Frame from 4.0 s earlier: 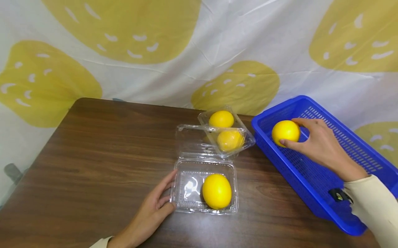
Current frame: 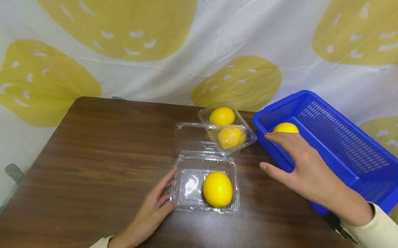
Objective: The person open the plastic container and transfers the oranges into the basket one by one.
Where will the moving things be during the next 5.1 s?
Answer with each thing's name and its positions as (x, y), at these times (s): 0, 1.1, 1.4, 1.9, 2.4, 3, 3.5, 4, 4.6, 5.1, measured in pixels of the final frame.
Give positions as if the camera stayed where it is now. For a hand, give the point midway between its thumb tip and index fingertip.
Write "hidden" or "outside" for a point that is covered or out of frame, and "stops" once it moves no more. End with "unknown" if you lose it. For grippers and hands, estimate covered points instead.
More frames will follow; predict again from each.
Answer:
yellow orange: (218, 189) (218, 189) (218, 189) (216, 188) (213, 187) (211, 185) (211, 182) (212, 181) (213, 182) (224, 178)
right hand: (261, 150) (227, 180) (223, 181) (218, 184) (214, 184) (210, 182) (211, 180) (211, 180) (213, 182) (223, 178)

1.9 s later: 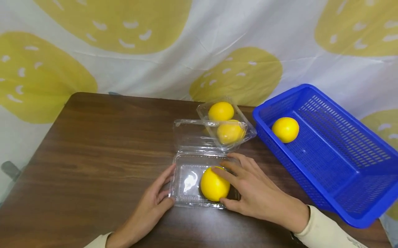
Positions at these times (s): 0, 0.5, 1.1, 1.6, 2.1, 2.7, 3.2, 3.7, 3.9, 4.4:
yellow orange: (215, 184) (213, 183) (210, 181) (210, 179) (211, 178) (213, 178) (223, 174) (229, 171) (231, 170) (239, 164)
right hand: (217, 180) (213, 180) (210, 179) (210, 176) (210, 176) (212, 178) (222, 174) (229, 170) (231, 168) (239, 164)

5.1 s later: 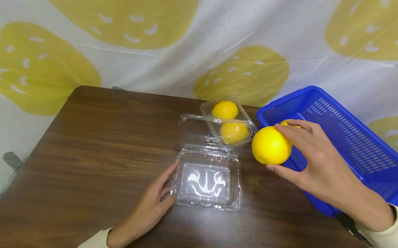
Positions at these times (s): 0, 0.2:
yellow orange: (271, 146) (278, 141)
right hand: (269, 147) (277, 143)

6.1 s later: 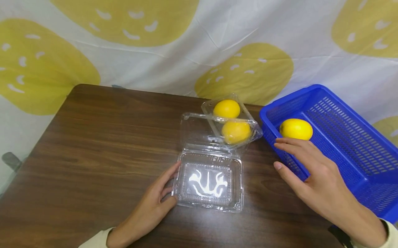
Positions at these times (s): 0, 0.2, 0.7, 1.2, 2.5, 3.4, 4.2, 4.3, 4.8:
open clear plastic clamshell container: (211, 165) (211, 165) (211, 165) (211, 165) (208, 166) (195, 166) (181, 166) (180, 166) (170, 160)
left hand: (182, 176) (182, 176) (182, 176) (182, 176) (181, 177) (168, 182) (154, 183) (152, 183) (143, 180)
right hand: (273, 154) (270, 156) (262, 162) (250, 169) (237, 174) (226, 179) (213, 177) (211, 176) (202, 170)

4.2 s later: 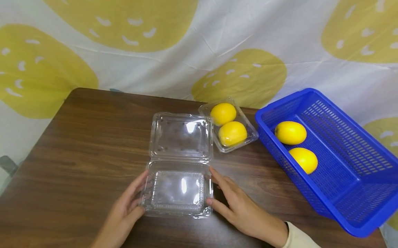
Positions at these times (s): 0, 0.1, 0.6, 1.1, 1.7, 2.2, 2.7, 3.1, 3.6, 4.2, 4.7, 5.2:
open clear plastic clamshell container: (179, 169) (177, 168) (168, 162) (160, 156) (156, 149) (150, 140) (145, 132) (142, 129) (141, 125) (138, 128) stops
left hand: (152, 186) (150, 186) (141, 183) (136, 176) (133, 167) (128, 157) (122, 149) (121, 145) (120, 141) (116, 147) (126, 160) (145, 167)
right hand: (211, 179) (209, 178) (199, 173) (194, 164) (188, 155) (182, 146) (176, 139) (173, 135) (172, 130) (182, 139) (198, 156) (213, 166)

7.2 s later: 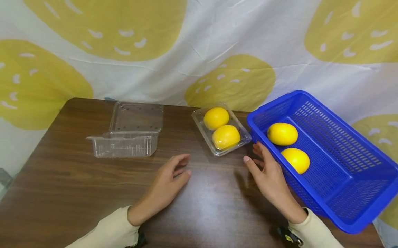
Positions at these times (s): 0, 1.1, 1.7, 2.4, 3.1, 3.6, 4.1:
closed clear container holding two oranges: (221, 128) (221, 128) (221, 128) (220, 130) (217, 139) (217, 149) (217, 154)
left hand: (193, 161) (205, 149) (215, 143) (212, 144) (203, 145) (202, 149) (212, 162)
right hand: (250, 146) (249, 141) (244, 138) (242, 143) (236, 161) (225, 177) (224, 183)

